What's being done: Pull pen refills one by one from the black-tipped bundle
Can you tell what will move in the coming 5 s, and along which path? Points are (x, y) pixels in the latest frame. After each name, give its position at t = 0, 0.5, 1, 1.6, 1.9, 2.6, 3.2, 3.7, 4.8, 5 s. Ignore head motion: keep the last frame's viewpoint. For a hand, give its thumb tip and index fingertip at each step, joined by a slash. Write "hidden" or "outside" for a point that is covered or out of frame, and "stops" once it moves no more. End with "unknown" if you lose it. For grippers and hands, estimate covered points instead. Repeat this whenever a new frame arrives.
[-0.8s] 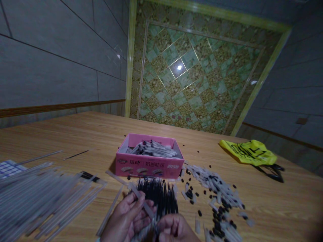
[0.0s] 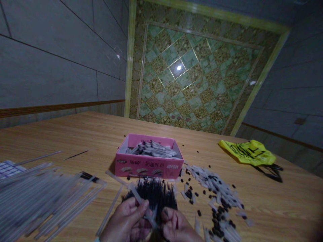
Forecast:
translucent pen barrel: (144, 206) (143, 207) (136, 198) (134, 195) (135, 195) (136, 196) (141, 203) stops
left hand: (151, 198)/(148, 206) (152, 201)/(149, 208) (140, 195)/(140, 193) (133, 196)/(134, 188) (134, 195)/(135, 190) (137, 195)/(137, 193) (151, 198)/(146, 203) (152, 200)/(145, 204) (154, 202)/(147, 205) (154, 203)/(147, 206)
right hand: (167, 232)/(169, 223) (166, 236)/(170, 222) (178, 198)/(170, 203) (181, 195)/(182, 202) (186, 209)/(183, 210) (185, 215)/(181, 213) (164, 222)/(166, 217) (163, 222)/(164, 220) (165, 214)/(166, 229) (163, 217)/(165, 229)

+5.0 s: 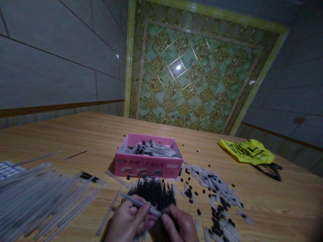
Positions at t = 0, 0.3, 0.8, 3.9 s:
translucent pen barrel: (141, 204) (141, 205) (141, 205) (160, 215)
right hand: (163, 216)/(165, 228) (163, 217)/(165, 229) (163, 219)/(165, 231) (174, 203)/(177, 215)

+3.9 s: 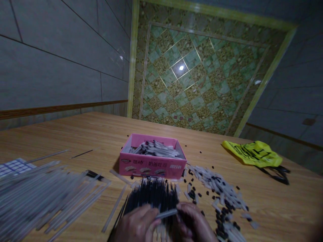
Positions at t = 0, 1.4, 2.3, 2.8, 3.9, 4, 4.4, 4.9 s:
translucent pen barrel: (115, 208) hidden (145, 203) (143, 202) (137, 197) (137, 197) (138, 198) (147, 204)
black-tipped pen refill: hidden hidden hidden hidden (152, 229) (151, 229) (154, 224) (161, 225)
right hand: (178, 203)/(181, 216) (184, 196)/(180, 196) (164, 220)/(168, 207) (166, 212)/(170, 203) outside outside outside/(167, 241) (167, 233)/(169, 239)

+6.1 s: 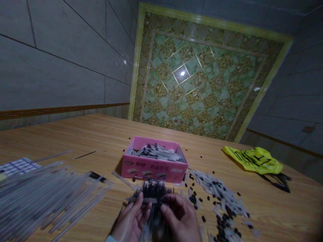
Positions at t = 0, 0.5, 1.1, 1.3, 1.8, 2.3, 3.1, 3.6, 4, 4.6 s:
translucent pen barrel: (142, 200) (146, 202) (146, 201) (146, 202) (144, 201) (146, 202) (148, 204) (146, 203) (146, 203) (147, 206)
left hand: (144, 197)/(144, 196) (149, 199)/(147, 200) (150, 200)/(147, 199) (152, 200)/(147, 199) (150, 198)/(147, 198) (153, 199)/(146, 199) (157, 200)/(148, 200) (154, 198)/(146, 200) (153, 198)/(146, 199) (150, 196)/(151, 197)
right hand: (163, 205)/(163, 200) (167, 208)/(165, 207) (167, 210)/(163, 210) (167, 210)/(164, 205) (168, 207)/(167, 205) (166, 212)/(166, 210) (169, 204)/(166, 226) (166, 211)/(166, 220) (166, 211)/(168, 220) (174, 202)/(171, 206)

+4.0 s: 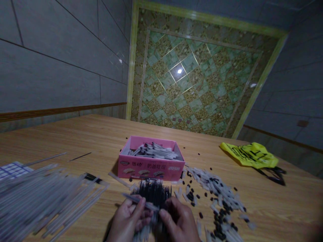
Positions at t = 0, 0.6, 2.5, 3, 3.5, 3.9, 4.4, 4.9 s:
translucent pen barrel: (142, 202) (142, 206) (163, 205) (163, 204) (160, 209) (160, 210) (157, 192) (157, 193)
left hand: (149, 198)/(142, 199) (146, 196)/(147, 196) (158, 211)/(159, 213) (154, 210)/(158, 215) (150, 212)/(155, 211) (147, 214)/(156, 210) (107, 189)/(105, 177) (95, 202)/(102, 203)
right hand: (162, 210)/(164, 219) (170, 200)/(167, 205) (178, 191)/(177, 189) (177, 194)/(176, 189) (171, 203)/(175, 201) (171, 203)/(174, 205) (178, 192)/(179, 190) (178, 193)/(178, 189)

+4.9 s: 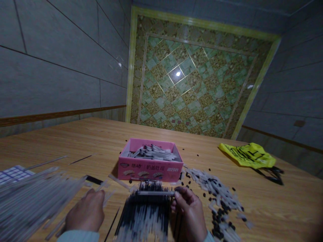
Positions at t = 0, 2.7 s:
left hand: (95, 204)/(102, 205) (144, 196)/(143, 196)
right hand: (176, 193)/(177, 190) (164, 218)/(162, 222)

